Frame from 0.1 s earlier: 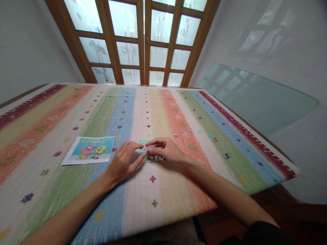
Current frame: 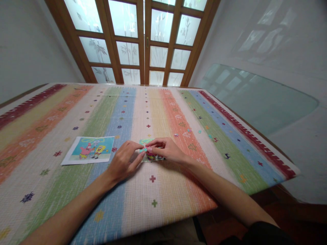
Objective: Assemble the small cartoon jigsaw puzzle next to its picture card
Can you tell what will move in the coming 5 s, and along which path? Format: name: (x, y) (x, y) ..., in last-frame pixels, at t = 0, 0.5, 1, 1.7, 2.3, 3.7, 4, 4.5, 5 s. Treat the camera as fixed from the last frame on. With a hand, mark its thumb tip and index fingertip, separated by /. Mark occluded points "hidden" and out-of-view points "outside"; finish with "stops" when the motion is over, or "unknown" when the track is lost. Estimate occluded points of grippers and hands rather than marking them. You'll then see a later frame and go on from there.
left hand: (142, 153)/(144, 150) (141, 151)/(143, 148) (140, 151)/(143, 148) (141, 151)/(146, 149) (144, 158)/(151, 151) stops
right hand: (146, 152)/(145, 149) (145, 152)/(147, 150) (146, 154)/(147, 154) (148, 153)/(148, 150) (150, 151)/(150, 149) (150, 154)/(149, 150) (150, 154)/(149, 151) (150, 156)/(148, 156) (153, 154)/(148, 155)

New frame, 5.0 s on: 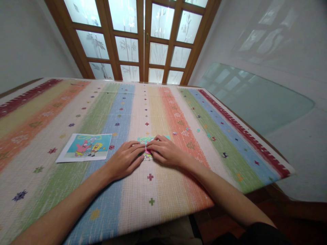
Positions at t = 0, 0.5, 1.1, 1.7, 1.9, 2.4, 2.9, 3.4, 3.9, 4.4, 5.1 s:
small pink and blue jigsaw piece: (174, 133) (174, 133) (174, 133) (174, 133) (168, 134) (151, 144) (153, 145) (151, 146) (151, 145) (151, 144) hidden
right hand: (151, 152)/(146, 153) (161, 143)/(153, 142) (165, 138)/(160, 139) (175, 134)/(175, 135) (170, 135)/(170, 136) (151, 149)/(150, 149) (156, 147)/(153, 147) (156, 148)/(152, 151) (159, 147)/(151, 150) (161, 146)/(152, 148) (182, 128)/(178, 127)

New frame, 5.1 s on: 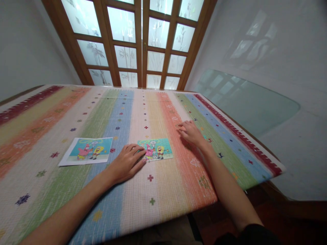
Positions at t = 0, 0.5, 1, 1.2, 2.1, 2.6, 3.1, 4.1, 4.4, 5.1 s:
small turquoise jigsaw piece: (186, 131) (186, 131) (181, 132) (168, 136) (140, 150) (143, 149) (144, 149) hidden hidden hidden
left hand: (144, 160)/(148, 154) (142, 157)/(146, 152) (133, 150)/(139, 145) (134, 150)/(138, 145) (136, 155)/(141, 154) (137, 156)/(143, 153) (137, 156)/(145, 152) (136, 156)/(142, 153) stops
right hand: (179, 131)/(176, 130) (186, 132)/(185, 134) (182, 132)/(183, 133) (170, 136)/(170, 137) (144, 152)/(142, 153) (148, 148)/(146, 151) (148, 152)/(145, 154) (172, 134)/(168, 132) unknown

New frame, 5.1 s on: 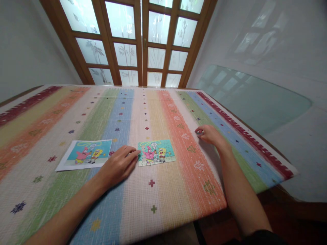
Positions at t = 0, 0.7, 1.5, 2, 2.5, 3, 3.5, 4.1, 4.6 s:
small turquoise jigsaw piece: (197, 133) (189, 133) (148, 149) (150, 147) hidden hidden hidden hidden hidden
left hand: (136, 158)/(141, 154) (130, 156)/(141, 144) (139, 160)/(143, 156) (140, 161)/(144, 157) (139, 161)/(143, 157) (139, 161)/(143, 156) (139, 161)/(144, 157) (139, 159)/(143, 155) (140, 159)/(145, 152)
right hand: (199, 136)/(194, 134) (189, 133)/(189, 134) (152, 149)/(148, 151) (151, 149)/(151, 150) (158, 149)/(156, 151) (153, 153)/(150, 155) (157, 154)/(150, 156) (148, 157)/(143, 154) (147, 156)/(142, 154)

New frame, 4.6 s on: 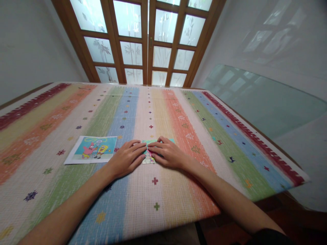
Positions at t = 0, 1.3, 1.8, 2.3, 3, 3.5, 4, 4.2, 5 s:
small turquoise jigsaw piece: (214, 138) hidden (219, 140) (216, 138) (182, 146) (150, 151) (147, 156) (147, 155) hidden
left hand: (144, 156)/(149, 149) (143, 157)/(147, 151) (143, 159)/(146, 151) (142, 161)/(146, 152) (142, 162)/(145, 153) (142, 161)/(146, 153) (142, 162)/(146, 153) (142, 162)/(146, 153) (142, 164)/(151, 162)
right hand: (151, 154)/(146, 152) (189, 137)/(185, 138) (217, 143)/(214, 140) (215, 140)/(213, 139) (181, 145)/(182, 144) (152, 152)/(150, 149) (149, 156)/(146, 155) (150, 154)/(147, 155) (175, 143)/(172, 146)

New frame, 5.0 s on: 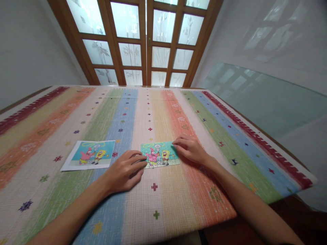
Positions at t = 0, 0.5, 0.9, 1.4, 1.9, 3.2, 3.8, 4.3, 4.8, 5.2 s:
left hand: (141, 170)/(150, 166) (141, 169)/(151, 166) (140, 169)/(149, 166) (141, 165)/(148, 159) (140, 163)/(141, 145) (139, 164)/(140, 144) stops
right hand: (175, 146)/(172, 149) (175, 149)/(170, 152) (173, 158)/(167, 143) (172, 161)/(167, 135) (176, 165)/(169, 137) (173, 165)/(166, 140) (174, 165)/(167, 139) (173, 165)/(166, 139) stops

